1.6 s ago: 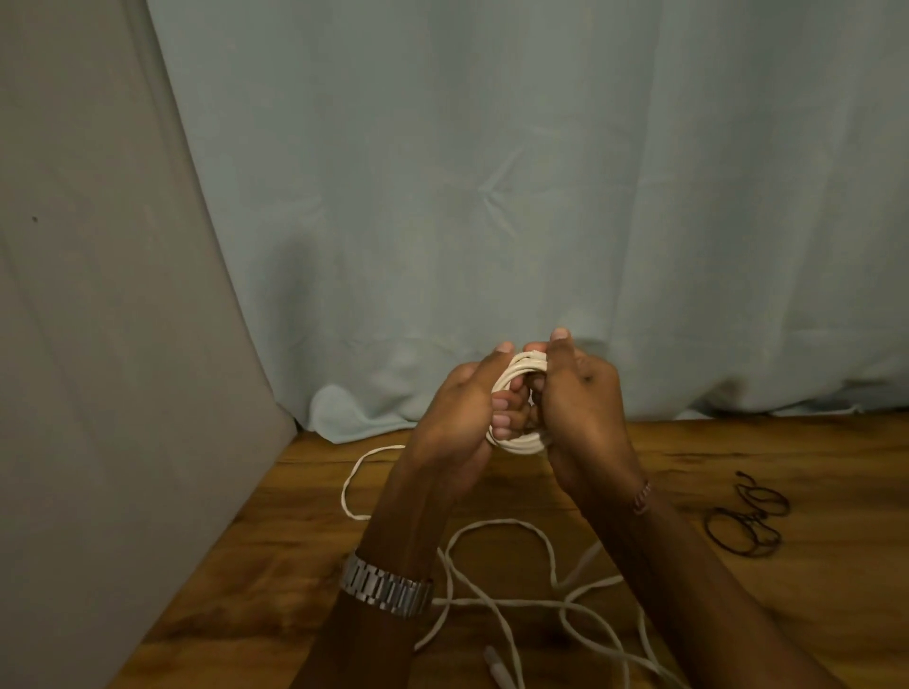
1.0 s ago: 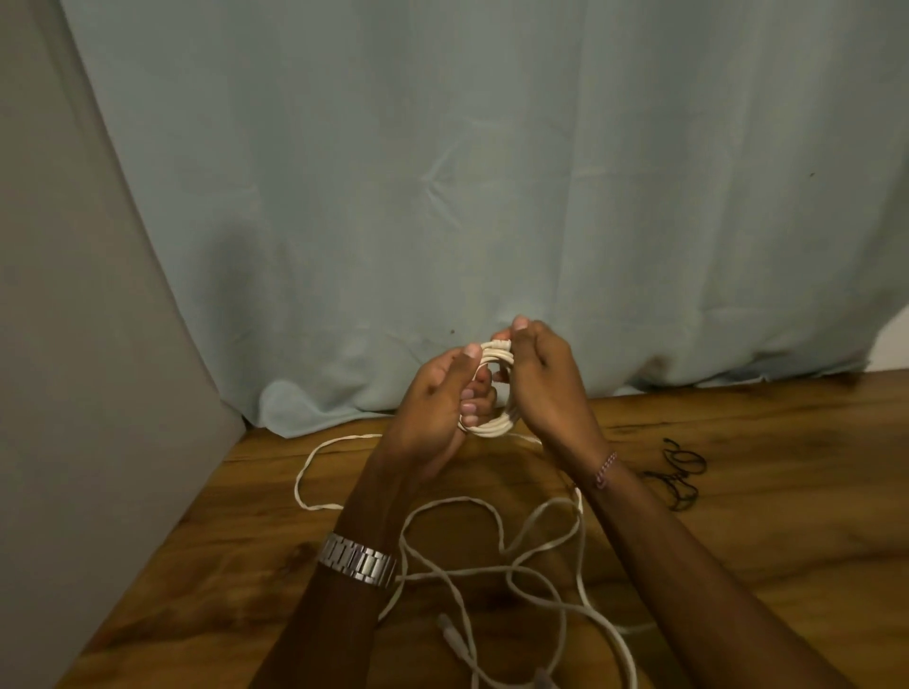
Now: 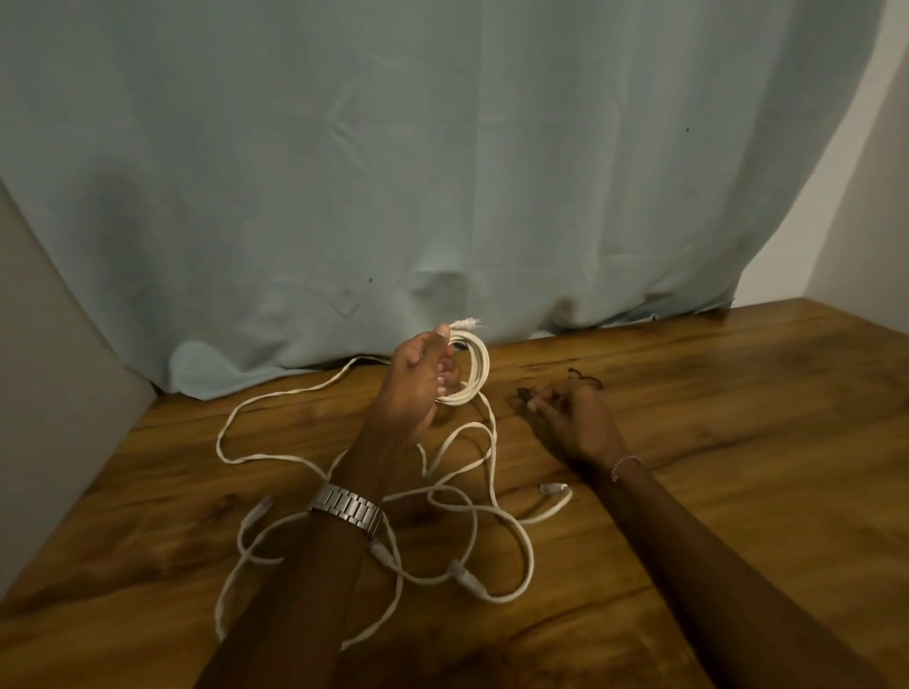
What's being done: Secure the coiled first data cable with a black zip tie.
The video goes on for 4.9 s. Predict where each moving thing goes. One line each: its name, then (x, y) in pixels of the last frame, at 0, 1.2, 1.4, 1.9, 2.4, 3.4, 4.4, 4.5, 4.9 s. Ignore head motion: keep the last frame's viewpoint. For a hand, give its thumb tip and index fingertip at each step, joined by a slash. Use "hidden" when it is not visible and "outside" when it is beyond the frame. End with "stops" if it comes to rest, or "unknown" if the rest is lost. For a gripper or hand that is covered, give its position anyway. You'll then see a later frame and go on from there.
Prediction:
coiled white data cable: (463, 367) (440, 350) (439, 349) (422, 342) (379, 318) (362, 321) (362, 295) (363, 295) (364, 286)
black zip tie: hidden (511, 357) (500, 380) (475, 290) (403, 243) (386, 284) (356, 232) (368, 244) (368, 281)
black zip tie: (527, 402) (488, 378) stops
left hand: (444, 328)/(452, 353) (422, 312)/(430, 337) (420, 311)/(427, 336) (401, 306)/(416, 331) (353, 282)/(373, 307) (333, 291)/(360, 286) (333, 263)/(361, 282) (330, 260)/(358, 284) (342, 262)/(361, 286)
right hand: (533, 403)/(529, 405) (521, 359)/(519, 365) (503, 387)/(501, 394) (490, 271)/(482, 279) (420, 239)/(408, 222) (404, 279)/(395, 275) (371, 268)/(371, 272) (393, 245)/(394, 250) (382, 293)/(380, 309)

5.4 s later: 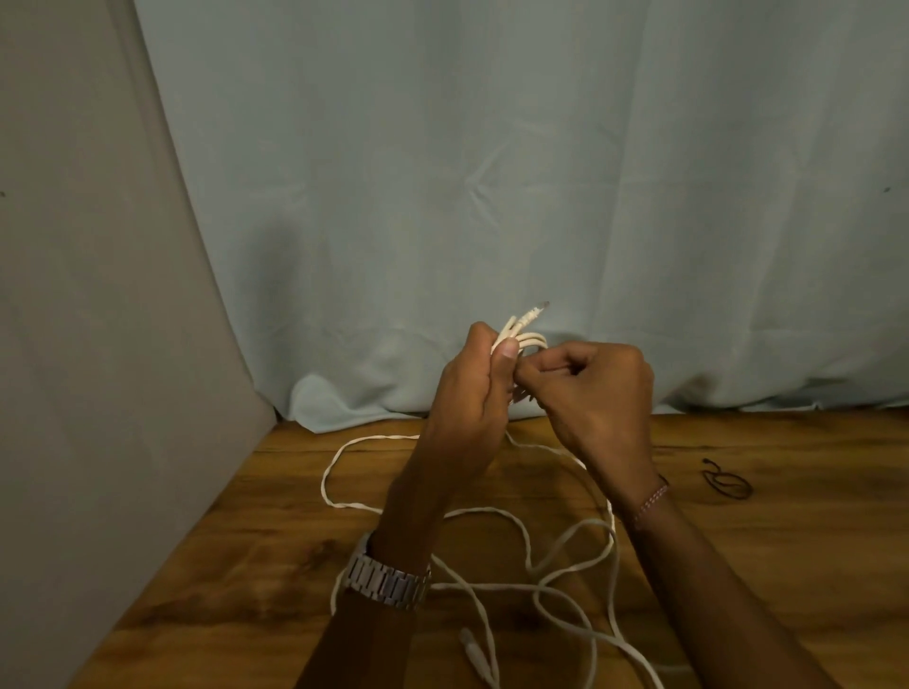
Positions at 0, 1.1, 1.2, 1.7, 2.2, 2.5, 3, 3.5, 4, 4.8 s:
coiled white data cable: (520, 349) (506, 354) (508, 354) (503, 353) (495, 382) (492, 383) (496, 388) (497, 388) (518, 391) (521, 395)
black zip tie: (525, 389) (518, 421) (522, 422) (508, 415) (482, 374) (519, 390) (515, 376) (512, 415) (533, 428) (535, 429)
left hand: (509, 343)/(515, 361) (485, 341)/(490, 370) (490, 342)/(492, 367) (480, 335)/(488, 350) (477, 343)/(482, 353) (483, 353)/(481, 354) (478, 357)/(478, 364) (481, 335)/(485, 358) (505, 327)/(512, 345) (507, 326)/(516, 343)
right hand: (515, 354)/(520, 361) (492, 364)/(482, 357) (496, 365)/(482, 356) (496, 358)/(477, 364) (524, 351)/(524, 344) (515, 372)/(490, 355) (516, 373)/(500, 346) (533, 331)/(532, 310) (535, 330)/(528, 322) (533, 328)/(525, 324)

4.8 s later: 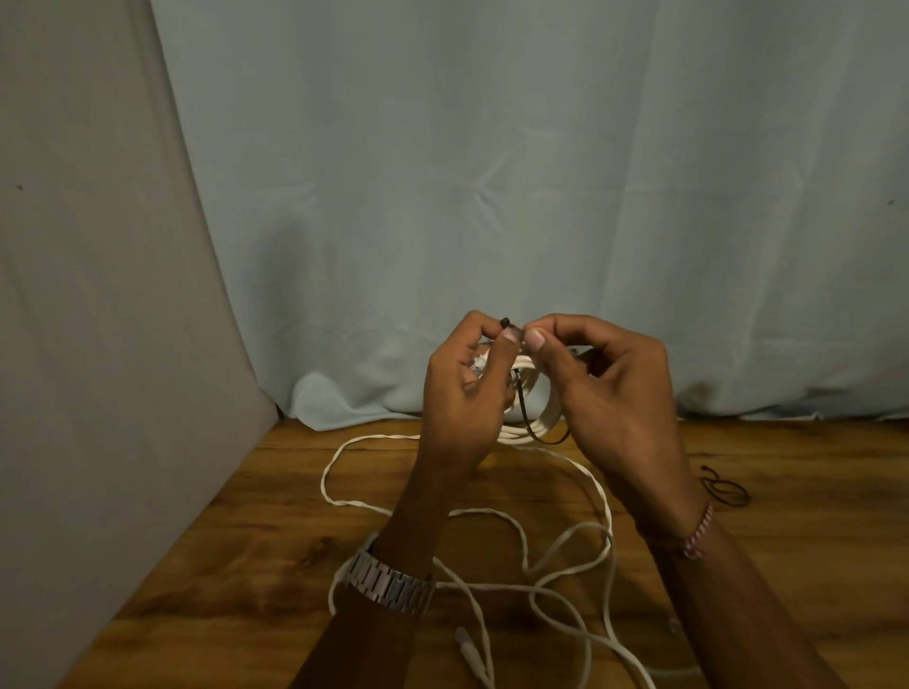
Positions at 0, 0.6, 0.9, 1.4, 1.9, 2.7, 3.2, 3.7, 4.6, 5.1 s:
coiled white data cable: (521, 396) (524, 394) (526, 394) (528, 399) (530, 408) (524, 447) (522, 448) (525, 443) (538, 437) (553, 432)
black zip tie: (534, 430) (533, 427) (531, 427) (532, 429) (543, 418) (556, 376) (557, 360) (559, 353) (571, 352) (583, 346)
left hand: (509, 328)/(517, 345) (519, 335)/(524, 352) (514, 334)/(519, 349) (518, 335)/(523, 353) (531, 355)/(535, 371) (551, 387)/(548, 406) (548, 390)/(538, 410) (540, 383)/(537, 405) (540, 375)/(538, 401) (561, 404)/(568, 391)
right hand: (535, 331)/(527, 327) (536, 332)/(531, 335) (537, 330)/(533, 337) (538, 333)/(530, 338) (541, 329)/(556, 316) (585, 296)/(578, 305) (582, 309)/(571, 311) (564, 325)/(553, 342) (592, 311)/(595, 334) (603, 299)/(608, 324)

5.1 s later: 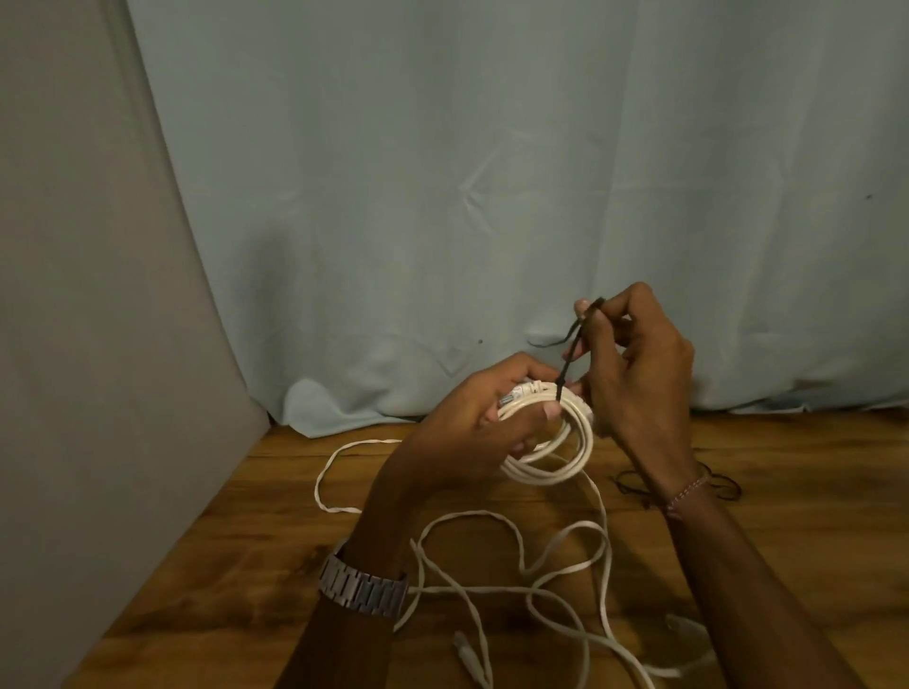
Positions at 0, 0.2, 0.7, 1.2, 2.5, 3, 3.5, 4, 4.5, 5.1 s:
coiled white data cable: (545, 432) (538, 426) (514, 407) (519, 414) (530, 422) (527, 420) (499, 392) (506, 401) (513, 396) (516, 409)
black zip tie: (572, 345) (574, 330) (542, 367) (533, 374) (526, 363) (520, 365) (504, 395) (518, 412) (523, 415) (534, 395)
left hand: (553, 404)/(559, 391) (540, 397)/(547, 389) (516, 371)/(534, 368) (516, 382)/(532, 381) (531, 381)/(534, 402) (523, 375)/(528, 367) (482, 350)/(493, 358) (510, 369)/(508, 365) (515, 362)/(515, 359) (532, 380)/(537, 366)
right hand: (591, 298)/(597, 324) (547, 330)/(551, 325) (539, 332)/(543, 349) (543, 335)/(549, 354) (544, 336)/(554, 357) (530, 341)/(540, 362) (515, 399)/(498, 392) (520, 399)/(497, 386) (512, 399)/(519, 345) (527, 385)/(538, 359)

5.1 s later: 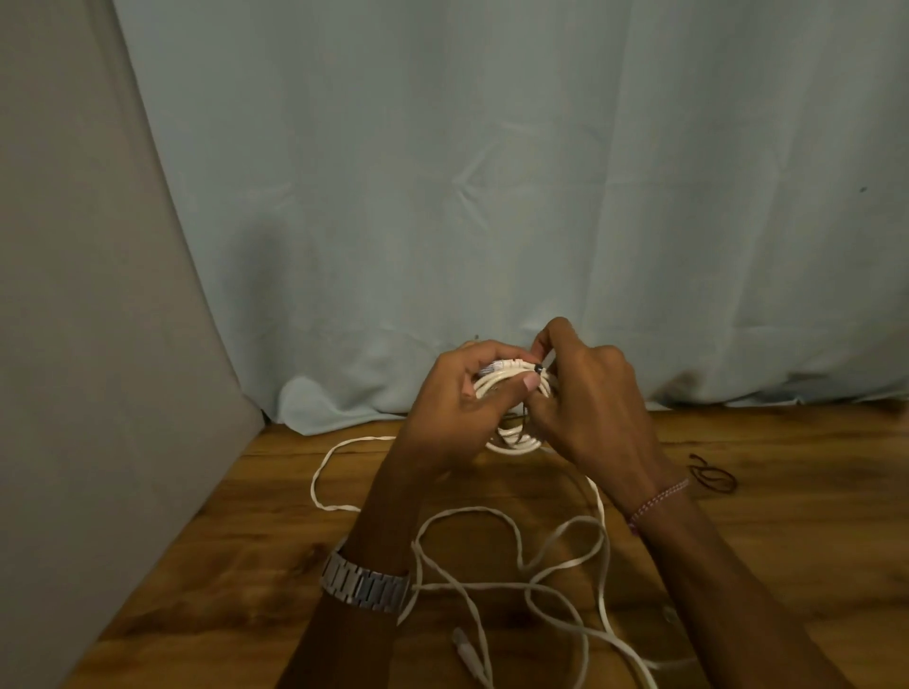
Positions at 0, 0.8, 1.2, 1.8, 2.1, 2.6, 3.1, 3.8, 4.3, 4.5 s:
coiled white data cable: (513, 405) (512, 398) (513, 397) (514, 399) (509, 394) (495, 377) (497, 380) (533, 400) (539, 405) (531, 403)
black zip tie: (531, 391) (526, 346) (554, 315) (535, 347) (532, 346) (500, 361) (503, 377) (523, 390) (538, 369) (536, 370)
left hand: (529, 376)/(533, 361) (516, 363)/(523, 354) (517, 360)/(522, 350) (523, 362)/(522, 354) (512, 357)/(509, 350) (479, 343)/(491, 335) (493, 348)/(501, 342) (522, 375)/(535, 361) (519, 387)/(534, 368) (516, 389)/(526, 363)
right hand: (524, 380)/(535, 355) (546, 347)/(536, 322) (535, 328)/(644, 230) (559, 325)/(548, 326) (545, 330)/(542, 333) (503, 371)/(488, 360) (504, 396)/(478, 383) (520, 395)/(530, 353) (529, 384)/(532, 356) (523, 388)/(526, 360)

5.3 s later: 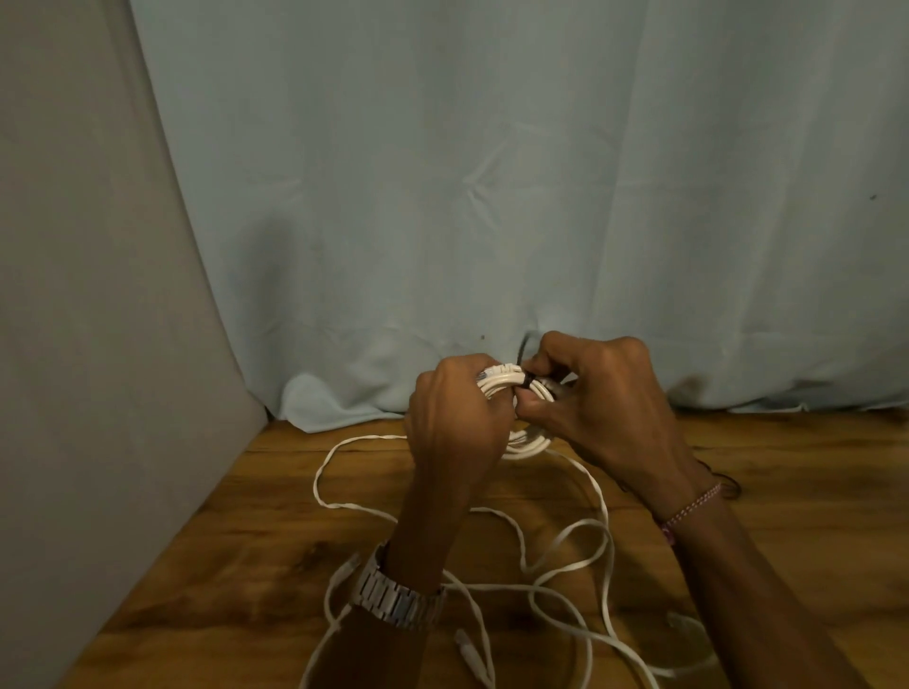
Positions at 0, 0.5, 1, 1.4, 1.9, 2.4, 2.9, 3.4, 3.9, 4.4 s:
coiled white data cable: (517, 411) (520, 402) (517, 397) (528, 403) (543, 409) (519, 393) (507, 383) (514, 391) stops
black zip tie: (525, 369) (534, 354) (529, 360) (544, 353) (559, 351) (531, 351) (521, 355) (533, 358) (534, 359) (528, 351)
left hand: (508, 380)/(511, 377) (527, 379)/(526, 351) (522, 369)/(528, 348) (537, 373)/(535, 355) (552, 377)/(549, 367) (516, 357)/(521, 351) (506, 346)/(507, 343) (530, 358)/(523, 345) stops
right hand: (515, 393)/(541, 386) (524, 382)/(530, 367) (533, 380)/(535, 331) (555, 339)/(552, 344) (566, 321)/(575, 332) (539, 354)/(534, 354) (529, 379)/(531, 377) (528, 392)/(528, 387) (530, 394)/(530, 387) (523, 378)/(570, 338)

